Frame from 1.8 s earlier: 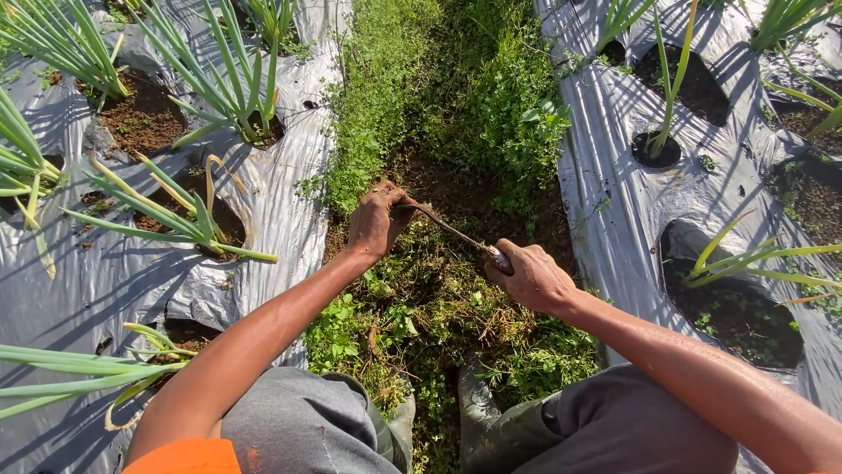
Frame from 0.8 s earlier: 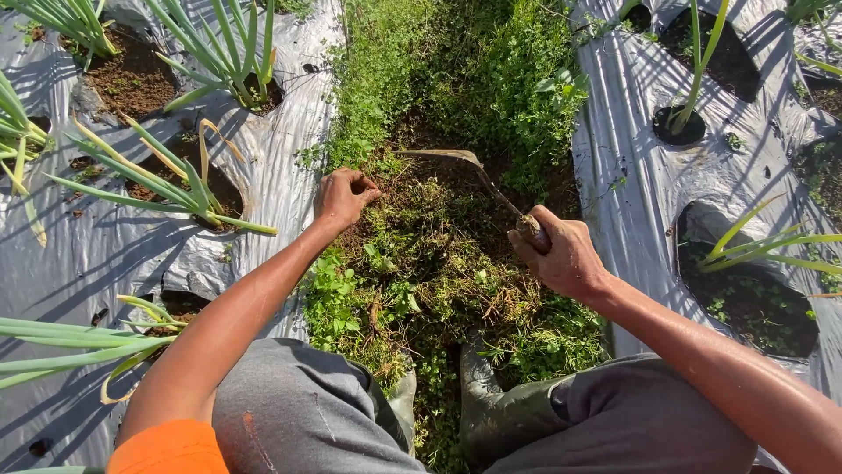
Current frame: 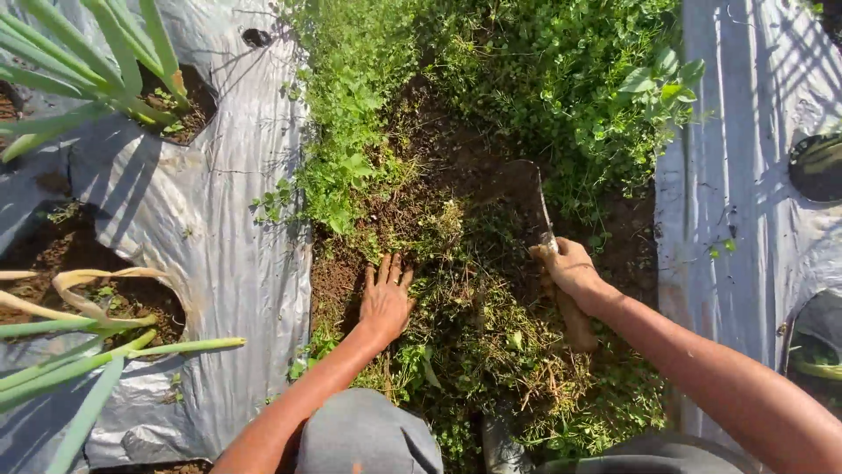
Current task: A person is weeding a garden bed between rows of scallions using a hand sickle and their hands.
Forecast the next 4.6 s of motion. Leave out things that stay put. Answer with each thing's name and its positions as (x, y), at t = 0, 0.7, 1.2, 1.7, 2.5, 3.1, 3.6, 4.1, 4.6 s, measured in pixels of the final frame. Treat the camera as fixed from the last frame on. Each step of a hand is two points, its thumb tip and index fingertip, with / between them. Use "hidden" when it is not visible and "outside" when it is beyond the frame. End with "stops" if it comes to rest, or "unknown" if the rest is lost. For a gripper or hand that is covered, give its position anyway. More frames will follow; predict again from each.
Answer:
hand sickle with wooden handle: (549, 234) (600, 120) (540, 121) (551, 139) (518, 170) (505, 184) (529, 191) (505, 176) (506, 149)
left hand: (414, 299)/(409, 275) (407, 281)/(408, 290) (433, 263)/(416, 250) (459, 276)/(429, 242) (452, 267)/(420, 264) (417, 284)/(413, 265) stops
right hand: (537, 252)/(534, 263) (606, 170)/(643, 168) (530, 131)/(517, 150) (504, 151)/(498, 162) (482, 195)/(503, 176) (491, 211)/(495, 203) (522, 182)/(521, 192) (488, 204)/(489, 189) (483, 156)/(490, 166)

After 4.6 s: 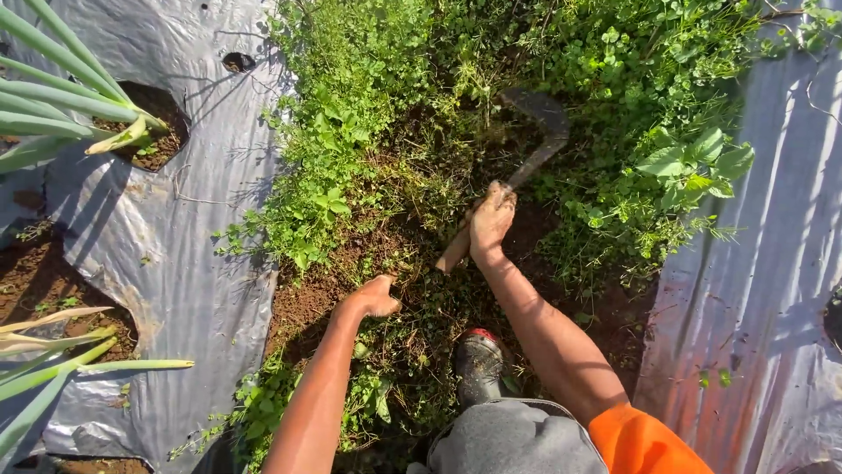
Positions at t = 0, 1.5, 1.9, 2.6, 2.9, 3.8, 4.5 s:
hand sickle with wooden handle: (517, 179) (523, 166) (538, 176) (452, 240) (517, 189) (515, 176) (470, 214)
right hand: (488, 185)/(498, 193) (491, 186)/(500, 183) (480, 204)/(487, 194) (467, 265)/(455, 249) (494, 203)/(497, 217) (474, 197)/(479, 208) (464, 214)/(470, 220)

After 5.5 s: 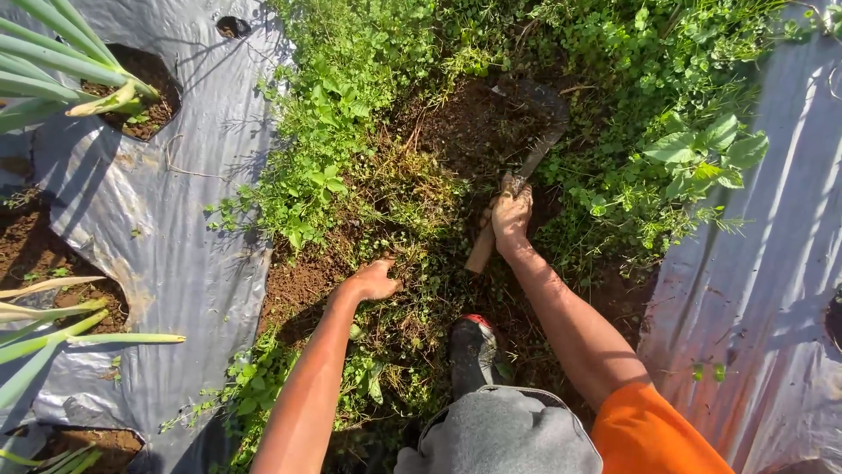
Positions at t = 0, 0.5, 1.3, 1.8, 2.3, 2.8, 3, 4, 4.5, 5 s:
hand sickle with wooden handle: (525, 171) (488, 250) (521, 203) (536, 133) (514, 114) (471, 138) (476, 139) (480, 130) (458, 207) (480, 129)
pile of uprooted weeds: (408, 237) (414, 248) (413, 259) (396, 263) (391, 255) stops
left hand: (386, 289)/(390, 265) (402, 304)/(398, 291) (401, 275)/(383, 231) (422, 268)/(413, 253) (418, 268)/(411, 252) (411, 274)/(410, 265) (414, 280)/(413, 270) (412, 272)/(412, 255) (414, 267)/(415, 261) (418, 277)/(417, 262)
right hand: (506, 178)/(502, 193) (485, 259)/(486, 265) (502, 217)/(498, 228) (511, 146)/(512, 158) (491, 139)/(498, 143) (459, 151)/(459, 154) (461, 149)/(466, 158) (469, 146)/(469, 155) (453, 208)/(458, 212) (458, 149)/(471, 156)

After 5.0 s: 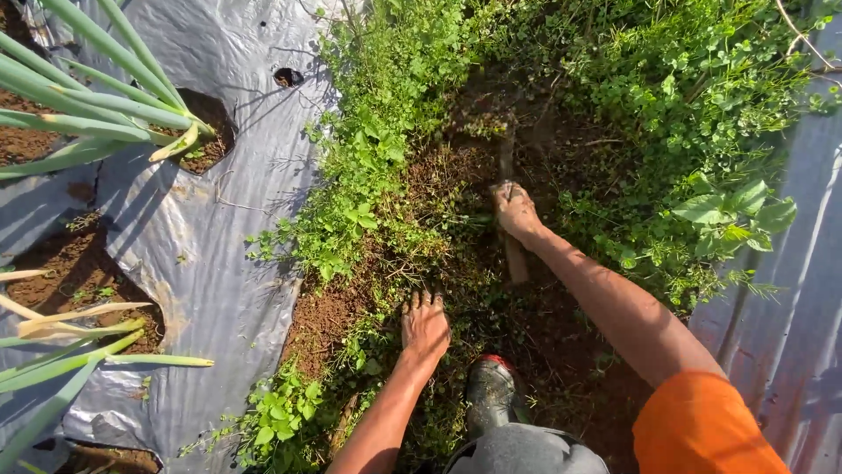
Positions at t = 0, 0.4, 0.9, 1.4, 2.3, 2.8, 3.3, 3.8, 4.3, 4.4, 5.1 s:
hand sickle with wooden handle: (507, 178) (507, 134) (535, 182) (535, 127) (507, 133) (489, 302) (533, 178) (480, 208) (539, 214) (506, 252) (519, 273)
left hand: (442, 320)/(440, 304) (431, 334)/(435, 313) (431, 329)/(440, 304) (424, 332)/(433, 314) (452, 326)/(436, 308) (445, 341)/(448, 342) (439, 343)/(445, 331) (448, 352)/(450, 345) (449, 345)/(450, 335) stops
right hand: (485, 196)/(496, 203) (490, 146)/(490, 157) (522, 192)/(525, 196) (512, 140)/(511, 153) (487, 150)/(488, 163) (483, 320)/(492, 314) (516, 182)/(530, 187) (471, 224)/(480, 224) (520, 225)/(523, 234) (498, 253)/(500, 262) (505, 278)/(513, 271)

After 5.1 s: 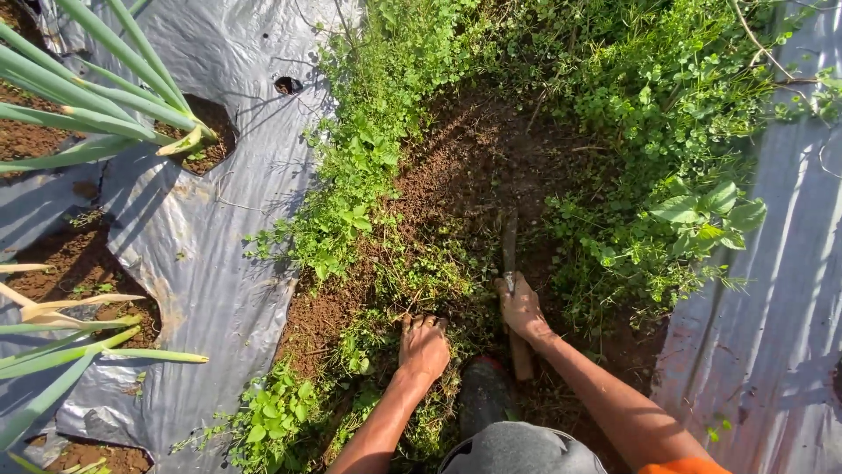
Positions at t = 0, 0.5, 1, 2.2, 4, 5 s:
hand sickle with wooden handle: (509, 270) (532, 235) (503, 210) (472, 197) stops
left hand: (439, 339)/(443, 326) (423, 330)/(431, 311) (344, 273)/(315, 263) (333, 268)/(323, 257) (376, 241)/(395, 226) (320, 253)/(330, 242)
right hand: (495, 275)/(504, 269) (507, 249)/(520, 246) (485, 213)/(484, 220) (406, 266)/(404, 240) (407, 274)/(411, 255) (406, 270)/(402, 250)

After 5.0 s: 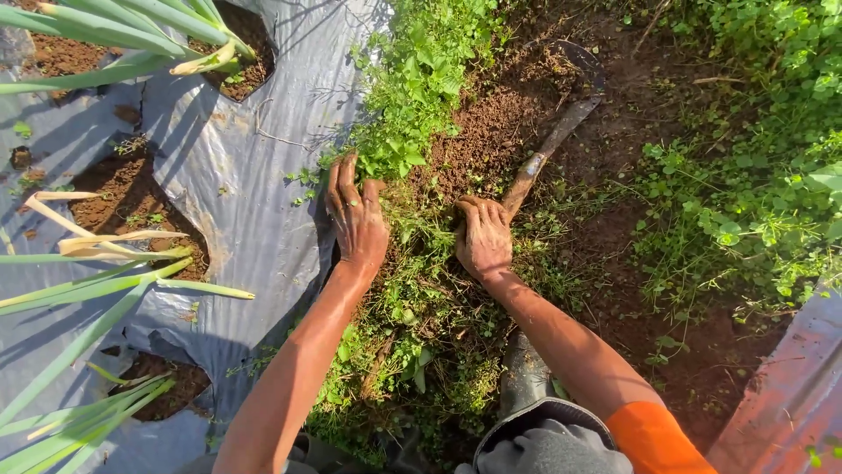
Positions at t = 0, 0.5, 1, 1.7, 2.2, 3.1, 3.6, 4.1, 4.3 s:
left hand: (368, 200)/(379, 189) (410, 206)/(412, 204) (389, 222)/(396, 201) (408, 185)/(427, 150) (413, 242)/(417, 230) (407, 176)/(417, 157) (443, 155)/(433, 161) (424, 233)/(432, 215) (381, 154)/(395, 129)

